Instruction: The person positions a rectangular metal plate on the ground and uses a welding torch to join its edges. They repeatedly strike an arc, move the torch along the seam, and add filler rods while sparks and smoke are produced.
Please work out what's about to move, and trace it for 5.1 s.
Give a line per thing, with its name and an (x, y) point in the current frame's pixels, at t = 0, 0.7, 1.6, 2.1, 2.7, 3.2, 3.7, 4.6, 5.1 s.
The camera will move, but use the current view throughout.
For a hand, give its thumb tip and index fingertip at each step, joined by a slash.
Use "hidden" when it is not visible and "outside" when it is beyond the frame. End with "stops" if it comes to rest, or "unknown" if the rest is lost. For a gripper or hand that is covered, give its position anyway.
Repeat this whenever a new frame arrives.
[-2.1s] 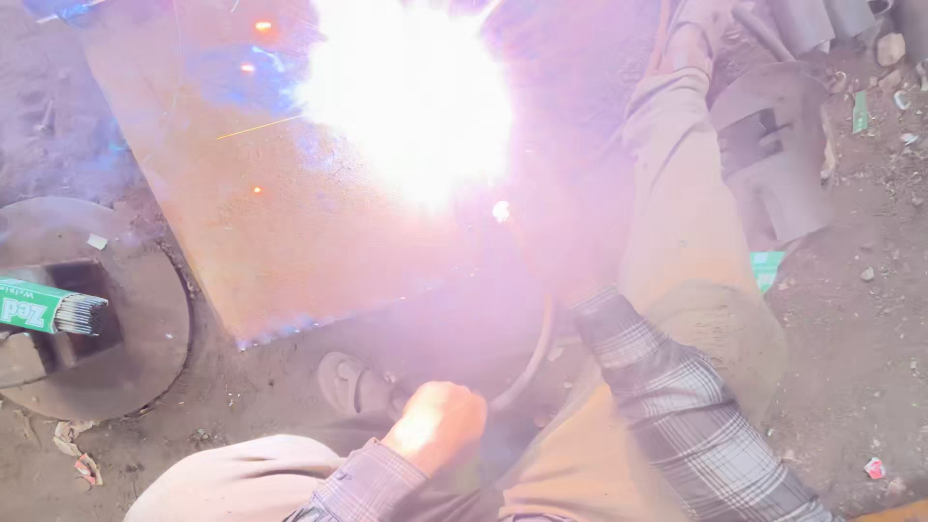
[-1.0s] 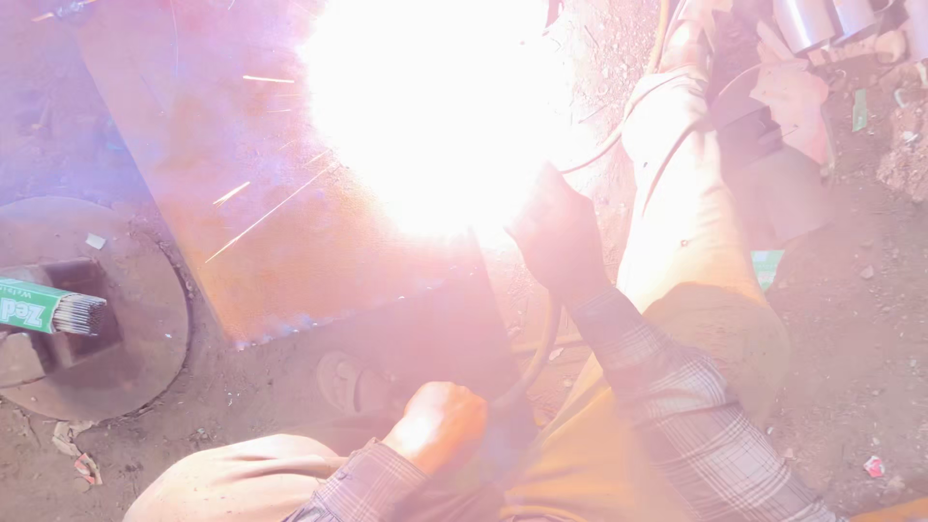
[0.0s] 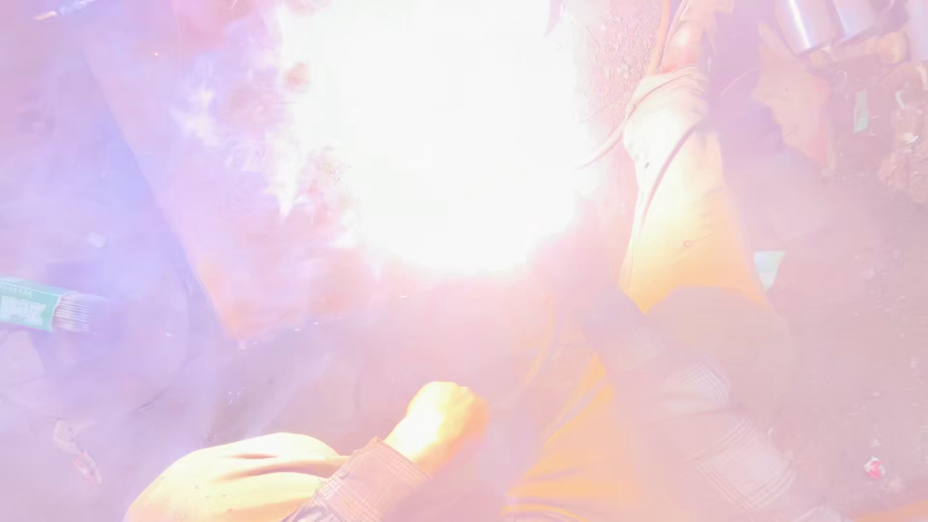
right hand: (513, 215)/(503, 168) (511, 210)/(537, 154) (514, 212)/(530, 157) (510, 220)/(525, 164) (512, 214)/(533, 159) (507, 216)/(524, 168) (509, 215)/(523, 165) (507, 219)/(516, 184) (506, 222)/(528, 165)

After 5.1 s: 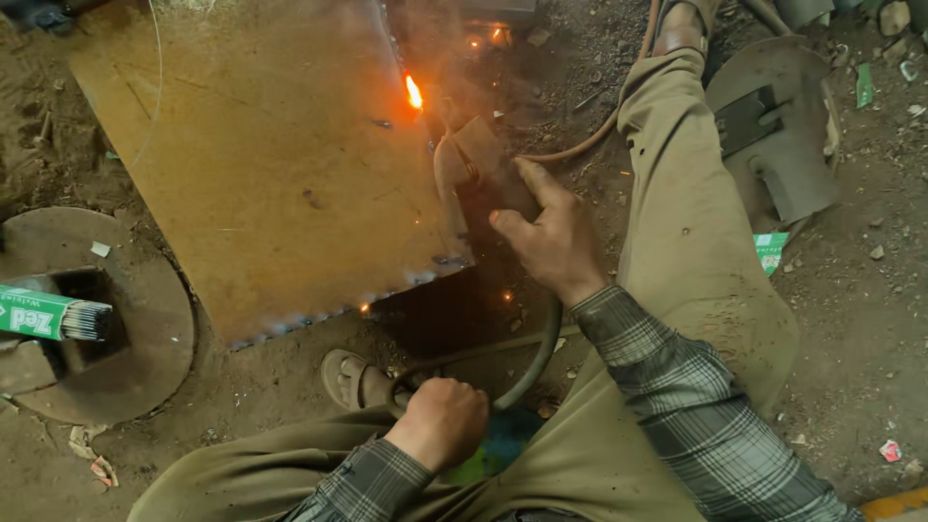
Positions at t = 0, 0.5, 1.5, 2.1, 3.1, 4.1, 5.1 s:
welding electrode holder: (486, 160) (486, 163) (485, 128) (576, 143) (630, 229) (630, 247) hidden
thick grey welding cable: (534, 371) (534, 369) (511, 336) (521, 330) (603, 363) hidden hidden
left hand: (471, 420)/(463, 427) (468, 419)/(464, 423) (452, 376)/(446, 380) (411, 380)/(403, 360) (261, 380)/(262, 378) (267, 314)/(273, 334) (499, 188)/(494, 119)
right hand: (499, 215)/(520, 156) (500, 216)/(497, 174) (496, 185)/(506, 132) (587, 146)/(563, 130) (615, 237)/(623, 214) (604, 252)/(619, 217) (628, 148)/(621, 143)

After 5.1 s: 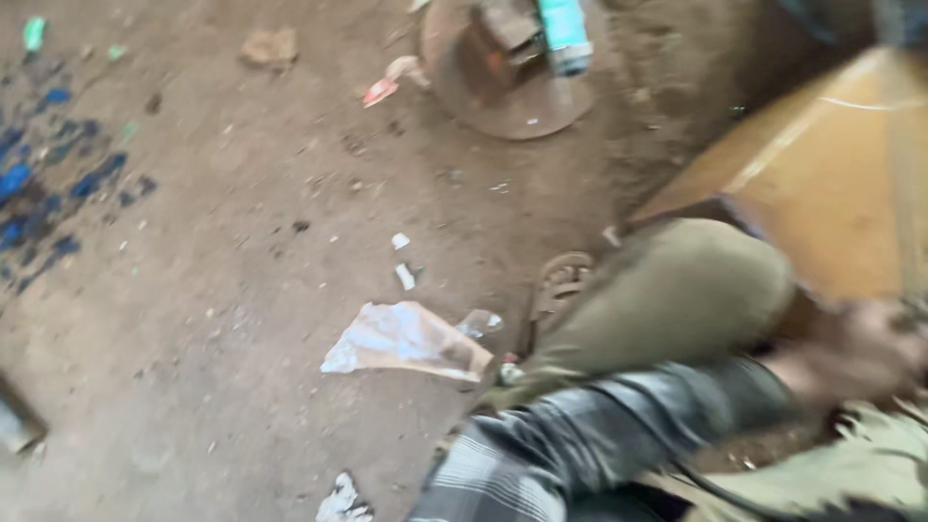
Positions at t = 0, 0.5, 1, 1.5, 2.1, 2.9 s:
welding electrode holder: hidden hidden (870, 519) (833, 500) (812, 483) outside
thick grey welding cable: hidden hidden (667, 486) (692, 491) (691, 484) outside
long grey welding rod: hidden hidden (742, 155) (884, 262) (875, 215) outside
left hand: (926, 348)/outside (895, 315)/outside (866, 356)/(874, 360) outside (924, 398)/(921, 395) (585, 422)/(580, 406)
right hand: (840, 417)/(829, 410) (823, 375)/(835, 361) outside/(883, 511) outside/(821, 463) outside/(808, 449) outside

